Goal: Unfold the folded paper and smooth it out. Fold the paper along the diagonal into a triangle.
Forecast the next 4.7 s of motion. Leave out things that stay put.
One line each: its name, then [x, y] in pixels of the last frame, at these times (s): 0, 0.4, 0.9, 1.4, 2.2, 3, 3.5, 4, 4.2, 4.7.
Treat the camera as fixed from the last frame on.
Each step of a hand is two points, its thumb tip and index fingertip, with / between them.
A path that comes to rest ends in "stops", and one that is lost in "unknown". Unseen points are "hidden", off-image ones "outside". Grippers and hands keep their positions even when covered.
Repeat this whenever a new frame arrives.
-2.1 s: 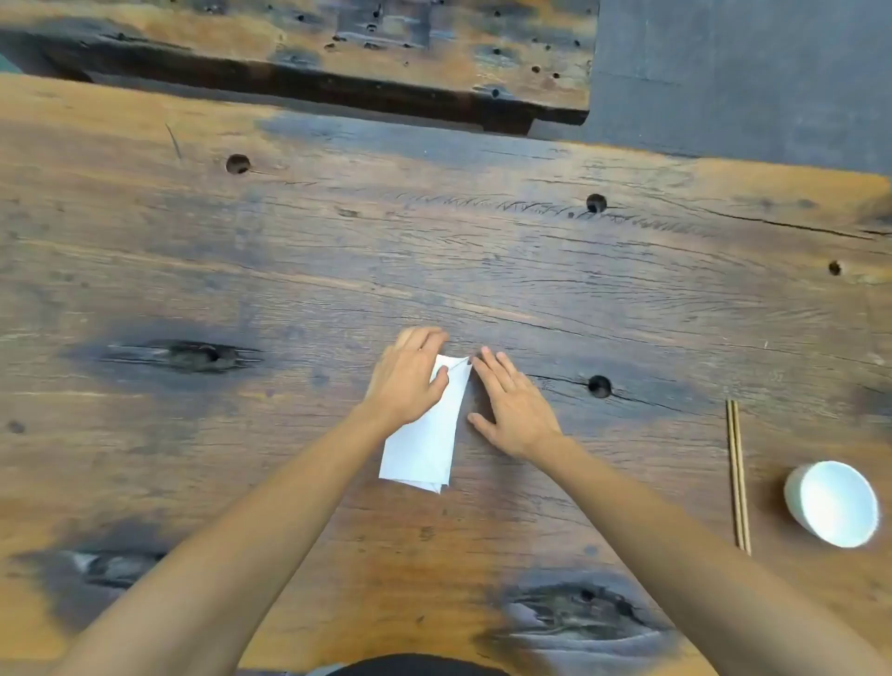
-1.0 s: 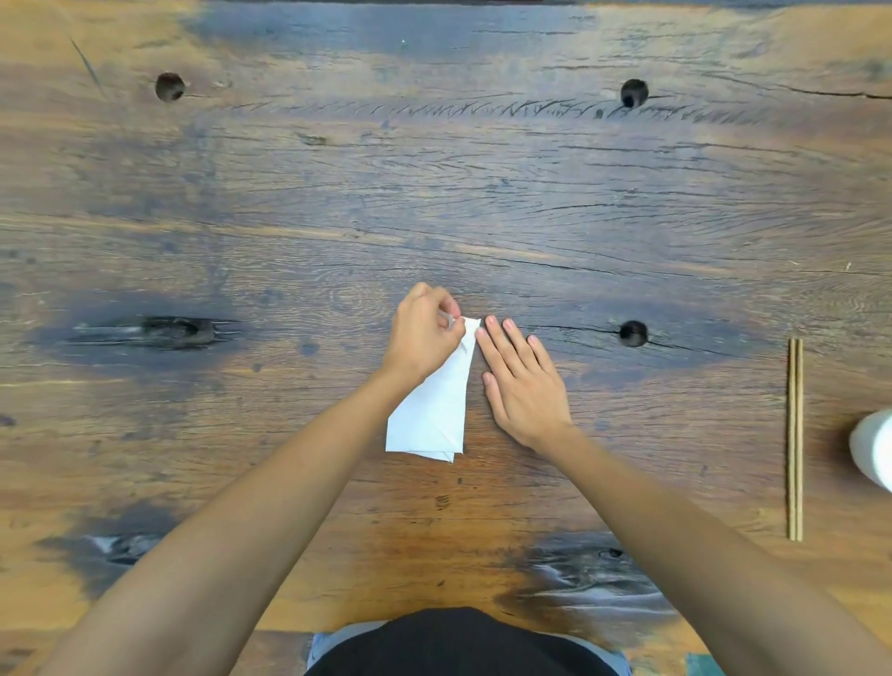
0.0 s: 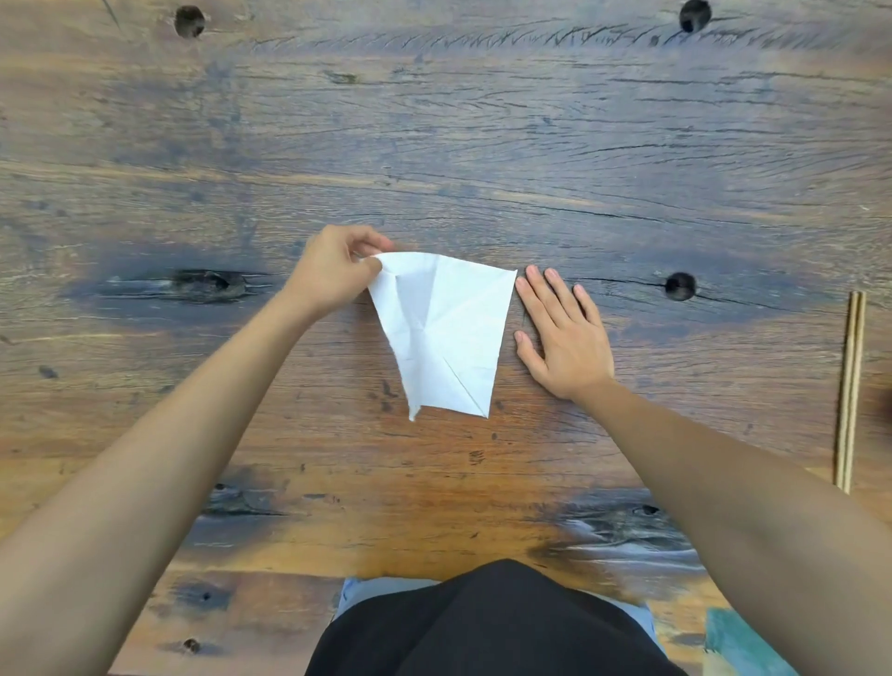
white paper napkin: [446, 332] [433, 328] [476, 305] [482, 302] [479, 305] [479, 305] [478, 309] [493, 320] [508, 330] [515, 334]
left hand: [366, 263]/[390, 252] [439, 330]/[445, 296] [499, 350]/[513, 274] [461, 367]/[444, 239] [462, 378]/[463, 266] [427, 256]/[388, 220] [437, 280]/[418, 255] [451, 300]/[450, 278] [467, 353]/[486, 332] [505, 386]/[515, 365]
right hand: [523, 329]/[529, 277] [523, 328]/[530, 276] [537, 308]/[548, 259] [509, 310]/[539, 247] [521, 351]/[546, 278] [544, 359]/[601, 293] [535, 383]/[593, 319] [534, 384]/[593, 321] [535, 383]/[594, 319] [543, 389]/[591, 322]

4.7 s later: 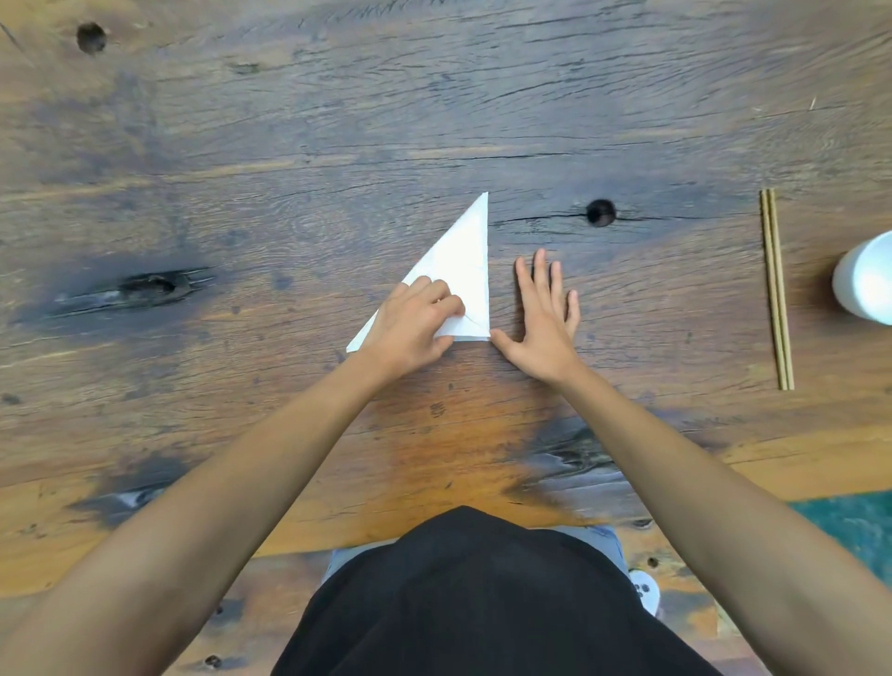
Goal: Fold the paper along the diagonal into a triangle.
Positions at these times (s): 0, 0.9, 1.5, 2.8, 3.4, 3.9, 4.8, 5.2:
white paper napkin: [449, 282] [444, 284] [444, 285] [432, 298] stops
left hand: [448, 333]/[456, 312] [462, 341]/[463, 327] [462, 340]/[463, 318] [409, 338]/[386, 291] [432, 332]/[365, 316] [435, 335]/[367, 314] [419, 339]/[368, 317] [415, 344]/[372, 313]
right hand: [489, 333]/[523, 261] [480, 325]/[522, 261] [479, 326]/[521, 261] [481, 322]/[519, 261] [450, 337]/[447, 281] [463, 295]/[449, 248] [456, 298]/[438, 252] [485, 242]/[490, 187]

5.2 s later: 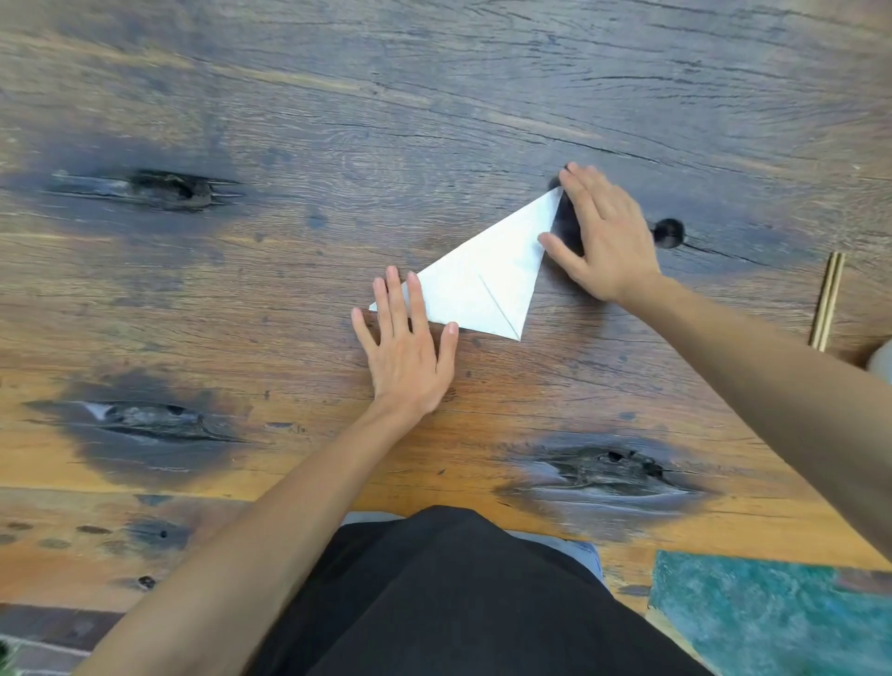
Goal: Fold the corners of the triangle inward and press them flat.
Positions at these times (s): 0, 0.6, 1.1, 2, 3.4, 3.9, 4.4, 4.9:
white paper napkin: [482, 280] [477, 281] [435, 300] [436, 303] [448, 298] stops
left hand: [445, 322]/[407, 278] [431, 333]/[435, 297] [388, 316]/[390, 282] [374, 326]/[379, 292] [442, 296]/[452, 243] stops
right hand: [546, 234]/[565, 176] [535, 235]/[539, 212] [480, 280]/[478, 261] [391, 313]/[405, 290] [466, 288]/[479, 239] [528, 326]/[542, 281] [460, 300]/[473, 250] [488, 319]/[497, 272]

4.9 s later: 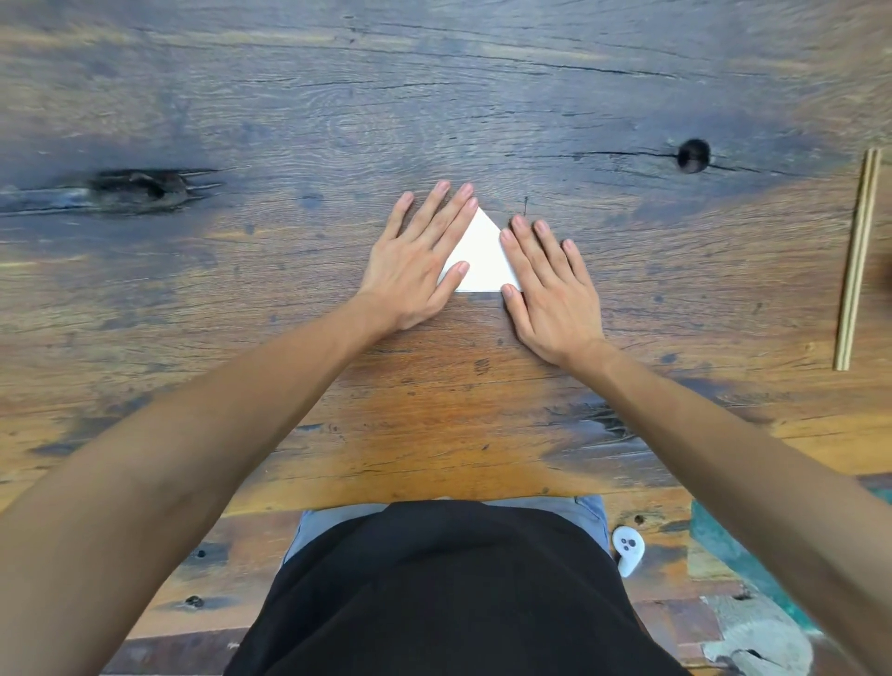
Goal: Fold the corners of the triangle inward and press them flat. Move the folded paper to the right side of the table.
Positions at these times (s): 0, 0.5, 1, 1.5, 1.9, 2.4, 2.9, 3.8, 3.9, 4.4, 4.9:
white paper napkin: [479, 262] [479, 262] [479, 262] [470, 257] [471, 256] [472, 259] [509, 260] [746, 263] [772, 264] [823, 277] [816, 287]
left hand: [464, 260]/[465, 198] [409, 279]/[404, 222] [463, 274]/[422, 216] [463, 281]/[423, 220] [463, 280]/[423, 220] [464, 281]/[424, 221] [487, 256]/[477, 255] [689, 261]/[675, 260] [691, 273]/[678, 269] [793, 229]/[768, 229] [798, 236]/[786, 204]
right hand: [511, 280]/[515, 228] [518, 289]/[521, 237] [485, 230]/[509, 167] [486, 217]/[490, 190] [492, 213]/[489, 190] [474, 224]/[477, 218] [499, 238]/[503, 226] [740, 294]/[746, 292] [771, 293]/[774, 291] [808, 322]/[787, 345] [807, 320]/[799, 340]

